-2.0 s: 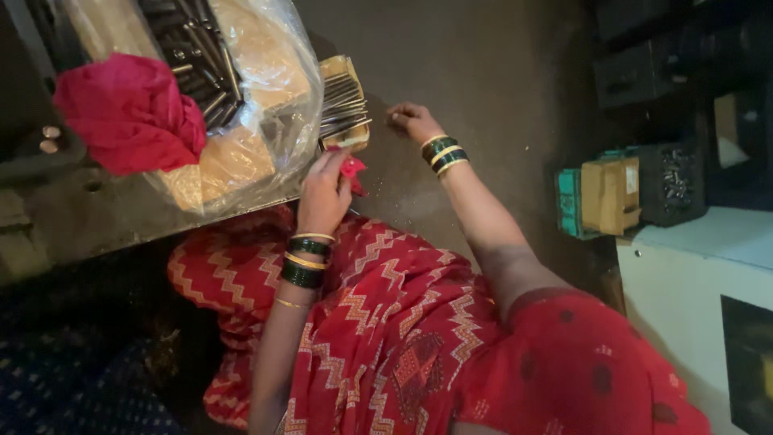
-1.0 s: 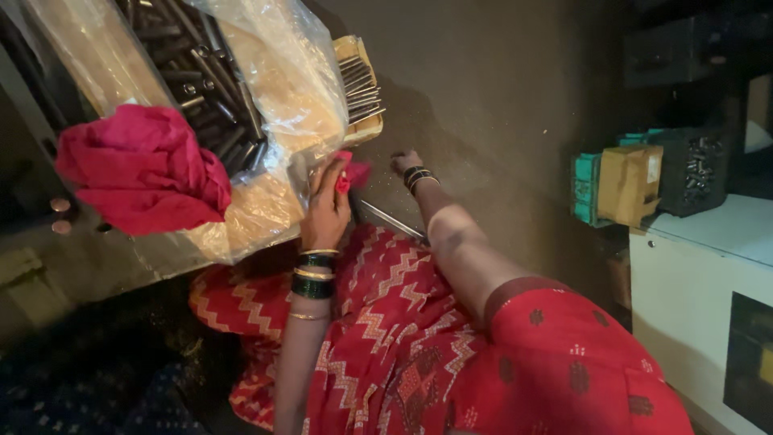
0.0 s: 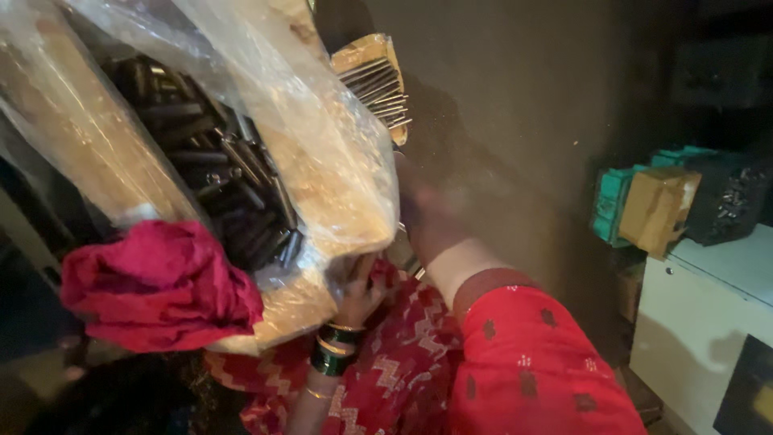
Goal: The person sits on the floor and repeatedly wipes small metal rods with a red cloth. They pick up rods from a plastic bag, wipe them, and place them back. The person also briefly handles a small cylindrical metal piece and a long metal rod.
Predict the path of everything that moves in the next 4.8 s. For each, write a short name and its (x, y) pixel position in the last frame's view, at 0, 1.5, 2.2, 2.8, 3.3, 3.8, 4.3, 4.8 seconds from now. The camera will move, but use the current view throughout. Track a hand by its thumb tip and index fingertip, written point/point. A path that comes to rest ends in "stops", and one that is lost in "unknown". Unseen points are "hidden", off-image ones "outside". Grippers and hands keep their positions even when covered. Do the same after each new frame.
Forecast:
small red wiping cloth: (382, 271) (384, 267) (384, 247) (381, 314) outside (221, 383) outside outside
long steel rod: hidden hidden (482, 147) (468, 282) (259, 429) outside outside outside
left hand: (381, 266)/(380, 241) (387, 270)/(387, 245) (381, 261)/(377, 229) (336, 337)/(359, 302) outside (195, 407)/(195, 383) outside (202, 424)/outside
right hand: (341, 124)/(342, 95) (349, 90)/(346, 74) (501, 139)/(525, 117) (592, 299)/(674, 299) (378, 426)/(430, 412) (319, 434)/(360, 425) outside outside

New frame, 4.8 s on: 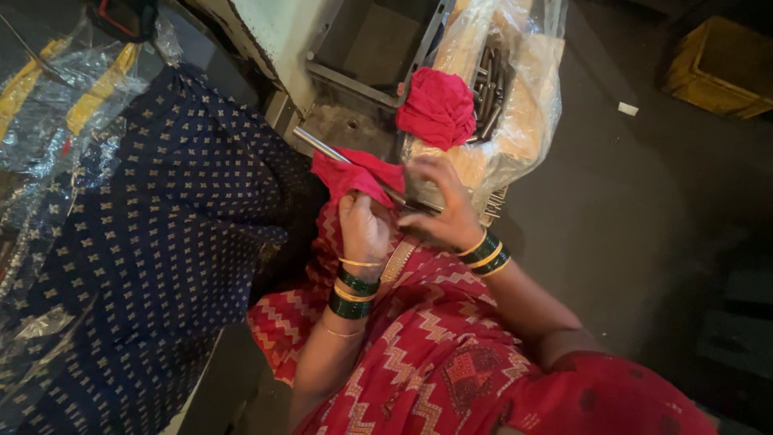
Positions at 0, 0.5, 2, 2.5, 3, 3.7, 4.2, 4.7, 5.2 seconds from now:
small red wiping cloth: (356, 176) (382, 167) (373, 187) (396, 200) (367, 193) (364, 204) (381, 224) (354, 230) (316, 235)
long steel rod: (360, 170) (359, 149) (368, 171) (374, 169) (367, 177) (336, 185) (354, 207) (326, 227) (305, 232)
left hand: (368, 186)/(368, 187) (383, 181)/(370, 161) (383, 184)/(397, 165) (387, 192)/(399, 180) (383, 193)/(388, 192) (355, 202)/(359, 180) (366, 220)/(373, 194) (346, 231)/(342, 205) (326, 236)/(319, 222)
right hand: (400, 224)/(414, 167) (441, 194)/(436, 184) (396, 203)/(392, 193) (410, 195)/(390, 209) (403, 200)/(393, 183) (410, 204)/(389, 201) (425, 226)/(403, 213) (390, 203)/(371, 187) (394, 186)/(383, 181)

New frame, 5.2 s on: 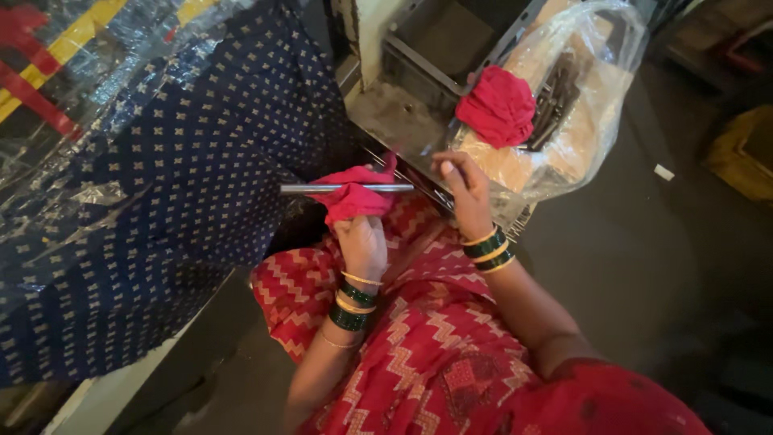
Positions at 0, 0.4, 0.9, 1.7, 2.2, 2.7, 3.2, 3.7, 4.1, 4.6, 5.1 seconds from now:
small red wiping cloth: (356, 195) (364, 195) (355, 195) (331, 165) (334, 158) (358, 169) (373, 176) (344, 165) (336, 181) (371, 190) (375, 193)
long steel rod: (347, 188) (364, 185) (359, 175) (376, 201) (384, 207) (391, 206) (401, 212) (393, 205) (415, 172) (439, 115) (456, 87)
left hand: (365, 198)/(362, 183) (380, 201)/(384, 208) (395, 184)/(412, 177) (341, 151)/(350, 163) (337, 147)/(347, 157) (340, 163)/(365, 159) (340, 165)/(371, 159) (310, 160)/(325, 141) (304, 174)/(317, 154) (352, 181)/(372, 171) (354, 184)/(375, 176)
right hand: (445, 165)/(435, 158) (412, 207)/(412, 192) (410, 215)/(410, 202) (407, 232)/(411, 226) (432, 247)/(429, 253) (424, 234)/(422, 230) (425, 233)/(427, 224) (435, 239)/(430, 243) (440, 209)/(437, 221) (457, 153)/(449, 167) (465, 86)/(461, 104)

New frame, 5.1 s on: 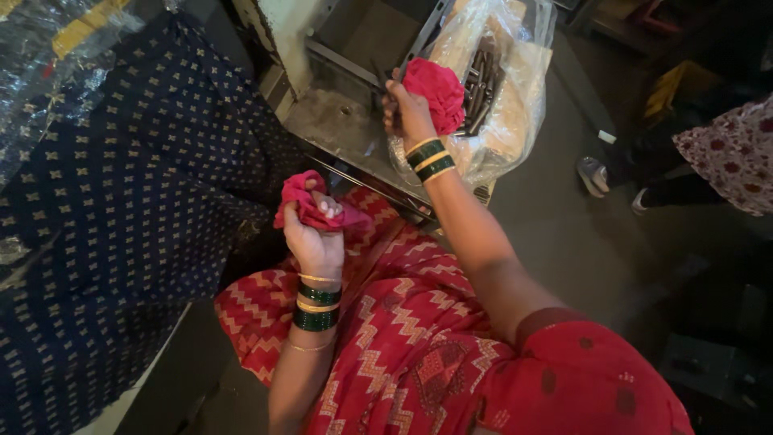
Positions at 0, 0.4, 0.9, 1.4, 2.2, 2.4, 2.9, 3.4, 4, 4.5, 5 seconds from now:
small red wiping cloth: (314, 203) (314, 204) (314, 206) (367, 189) (550, 205) (606, 211) (496, 314) (494, 242) (500, 228) (488, 205) (490, 194)
left hand: (290, 198)/(310, 186) (288, 197)/(307, 186) (293, 198)/(313, 187) (360, 178)/(383, 175) (521, 249)/(525, 230) (518, 256)/(523, 235) (508, 245)/(511, 243) (497, 236)/(498, 231) (498, 216)/(504, 210) (485, 215)/(494, 206) (493, 213)/(494, 206)
right hand: (390, 82)/(390, 100) (386, 59)/(380, 83) (401, 82)/(388, 98) (482, 112)/(451, 125) (568, 205)/(567, 182) (635, 203)/(635, 191) (481, 283)/(479, 277) (499, 231)/(493, 225) (496, 209)/(494, 200) (484, 199)/(483, 198) (490, 191)/(491, 192)

